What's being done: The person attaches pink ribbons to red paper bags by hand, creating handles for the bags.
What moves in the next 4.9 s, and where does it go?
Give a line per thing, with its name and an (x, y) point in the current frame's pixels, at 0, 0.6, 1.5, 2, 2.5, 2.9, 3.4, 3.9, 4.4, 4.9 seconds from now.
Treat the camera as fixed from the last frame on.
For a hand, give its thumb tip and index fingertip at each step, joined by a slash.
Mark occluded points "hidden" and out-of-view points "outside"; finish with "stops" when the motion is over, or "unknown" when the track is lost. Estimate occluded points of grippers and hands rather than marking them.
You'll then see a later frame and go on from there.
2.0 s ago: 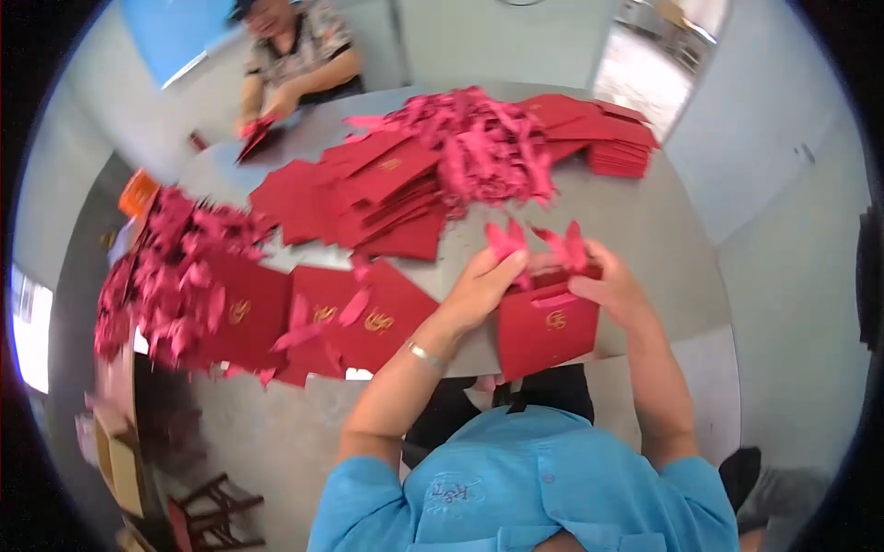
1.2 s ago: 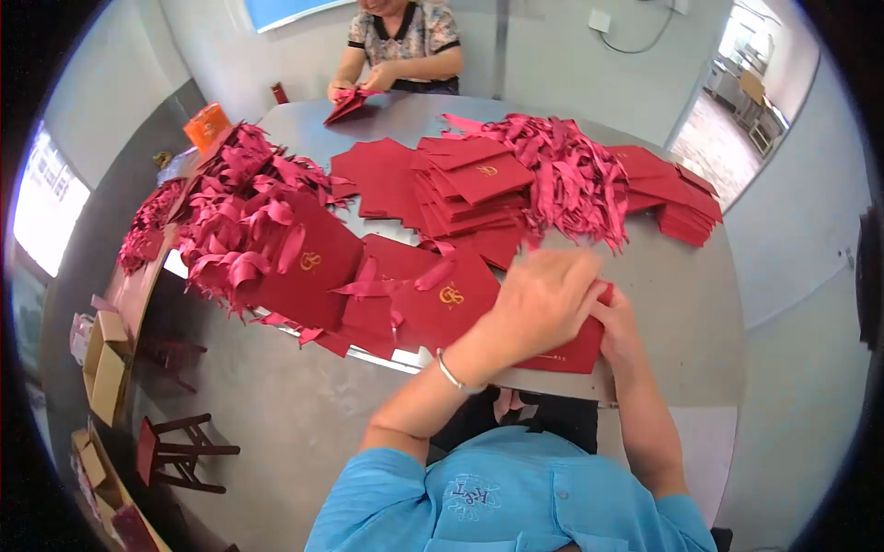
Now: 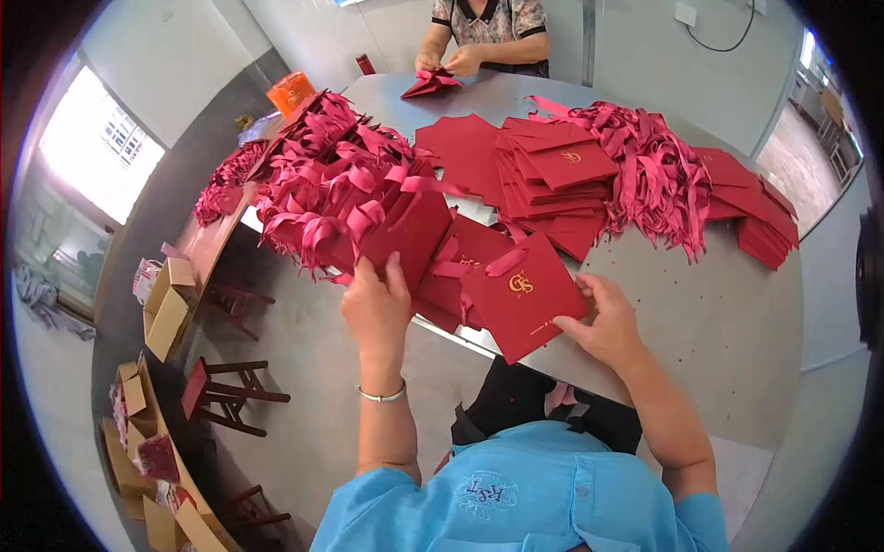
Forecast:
small stack of red bags with pink handles: (526, 294) (498, 298) (485, 291) (480, 277) (513, 278) (520, 274) (518, 260) (508, 270) (483, 289) (478, 284)
left hand: (394, 254)/(379, 268) (381, 253)/(367, 281) (423, 274)/(422, 276) (414, 280)/(411, 268) (402, 281)/(406, 271) (427, 292)/(420, 272) (423, 266)/(417, 271) (425, 267)/(421, 269) (396, 264)/(398, 253) (391, 276)/(387, 245)
right hand: (561, 320)/(580, 277) (507, 336)/(528, 254) (490, 356)/(505, 256) (490, 334)/(504, 238) (529, 326)/(528, 232) (535, 320)/(528, 237) (543, 291)/(527, 239) (532, 305)/(514, 243) (494, 344)/(495, 255) (489, 345)/(493, 252)

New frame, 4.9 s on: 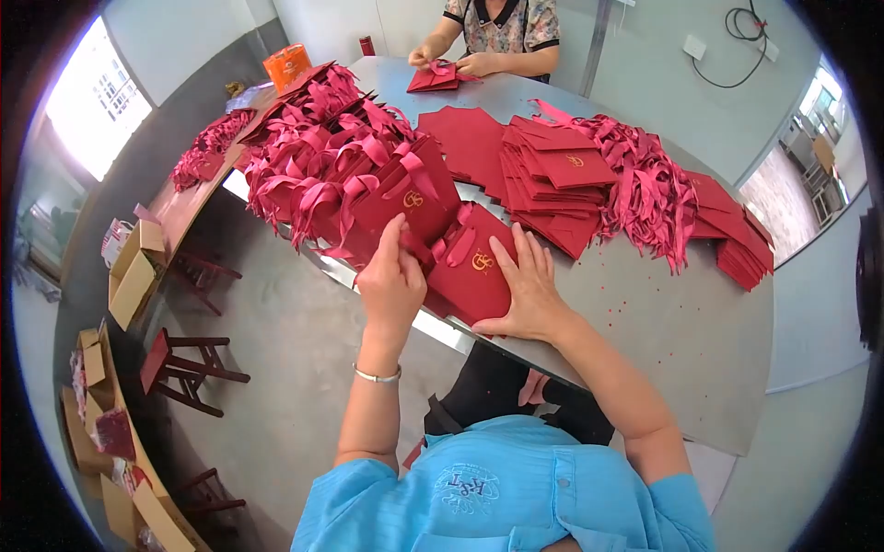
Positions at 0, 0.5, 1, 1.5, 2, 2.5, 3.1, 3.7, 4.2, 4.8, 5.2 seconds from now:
flat red paper bag without handles: hidden hidden hidden hidden hidden (712, 192) (724, 203) (695, 293) (691, 296) (685, 313) (682, 314)
left hand: (397, 250)/(398, 217) (399, 267)/(393, 234) (405, 268)/(406, 243) (609, 325)/(621, 319) (659, 318)/(656, 315) (657, 314)/(654, 313) (654, 316)/(653, 314) (666, 259)/(670, 254) (668, 268)/(675, 277) (672, 284)/(675, 297) (674, 282)/(674, 289)
right hand: (483, 331)/(498, 239) (478, 331)/(499, 246) (481, 327)/(509, 239) (595, 309)/(620, 262) (713, 262)/(728, 246) (706, 199)/(706, 176) (716, 229)/(720, 205) (688, 317)/(690, 309) (676, 325)/(683, 310) (684, 315)/(713, 290) (687, 322)/(705, 307)

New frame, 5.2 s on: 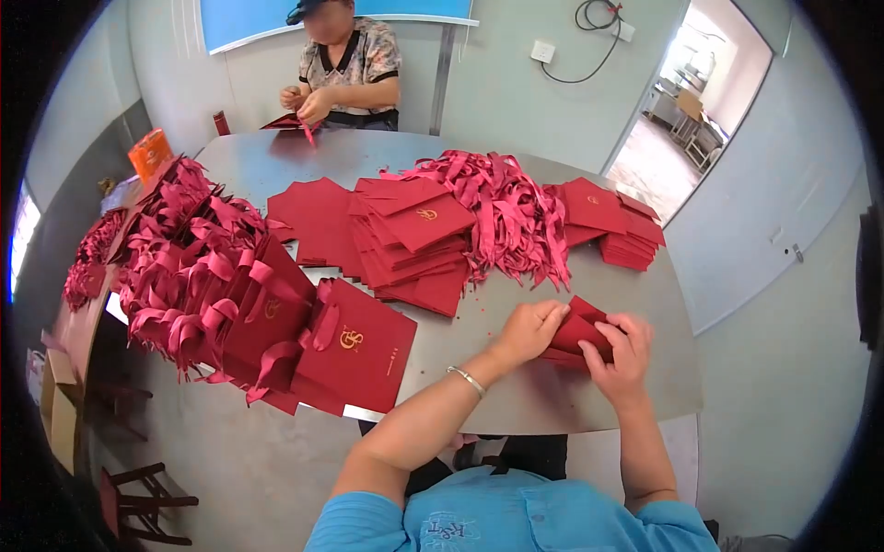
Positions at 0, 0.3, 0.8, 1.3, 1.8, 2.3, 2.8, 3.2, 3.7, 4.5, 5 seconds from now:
flat red paper bag without handles: (580, 335) (579, 337) (596, 339) (595, 318) (604, 340) (599, 340) (603, 344) (576, 365) (551, 363) (542, 369) (547, 370)
pink ribbon: hidden hidden hidden hidden hidden hidden hidden hidden hidden (607, 273) (655, 348)
left hand: (562, 308)/(564, 313) (564, 307)/(562, 296) (585, 350)/(592, 325) (586, 348)/(584, 323) (590, 349)/(602, 330) (602, 369)/(607, 353) (592, 365)/(591, 362) (581, 342)/(570, 337) (567, 333)/(552, 328) (561, 334)/(548, 327) (550, 331)/(545, 333)
right hand: (588, 343)/(602, 326) (585, 346)/(595, 338) (585, 364)/(585, 348) (590, 352)/(591, 338) (606, 346)/(607, 340) (609, 362)/(607, 344) (615, 370)/(600, 337) (560, 254)/(558, 251) (519, 223)/(524, 216) (631, 292)/(627, 281) (669, 305)/(668, 299)

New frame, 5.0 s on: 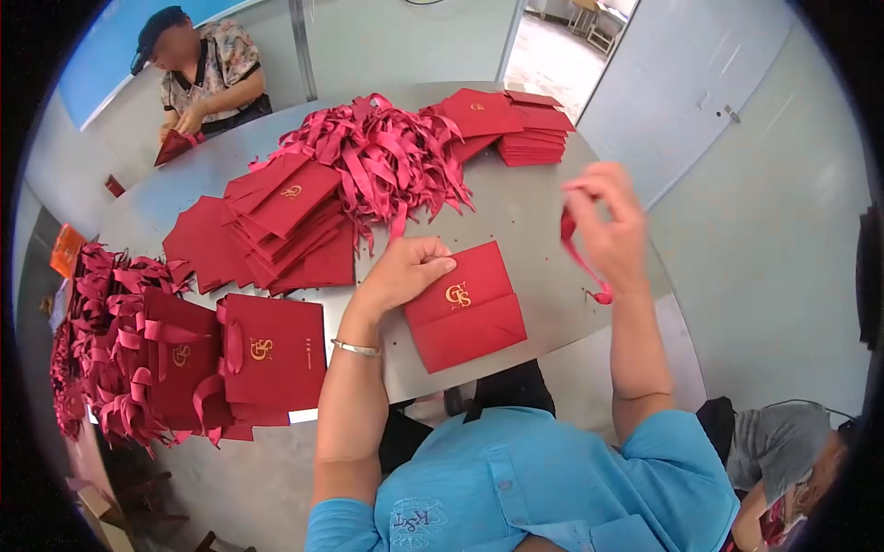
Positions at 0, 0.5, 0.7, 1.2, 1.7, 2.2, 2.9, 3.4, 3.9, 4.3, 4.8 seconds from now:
flat red paper bag without handles: (464, 308) (466, 317) (470, 320) (473, 344) (499, 357) (512, 364) stops
pink ribbon: (575, 251) (537, 286) (540, 290) (583, 312) (587, 308) stops
left hand: (451, 264)/(448, 268) (455, 272)/(460, 272) (459, 274)/(463, 276) (473, 309)/(479, 303) (499, 320)/(505, 310) (503, 336)/(508, 321) (509, 323)/(518, 315) (508, 333)/(516, 323) (509, 329)/(515, 320) stops
right hand: (578, 196)/(573, 189) (488, 248)/(481, 248) (494, 250)/(484, 252) (488, 268)/(480, 268) (511, 276)/(502, 273) (514, 284)/(503, 283) (528, 274)/(518, 272) (514, 287)/(505, 285) (516, 285)/(510, 282) stops

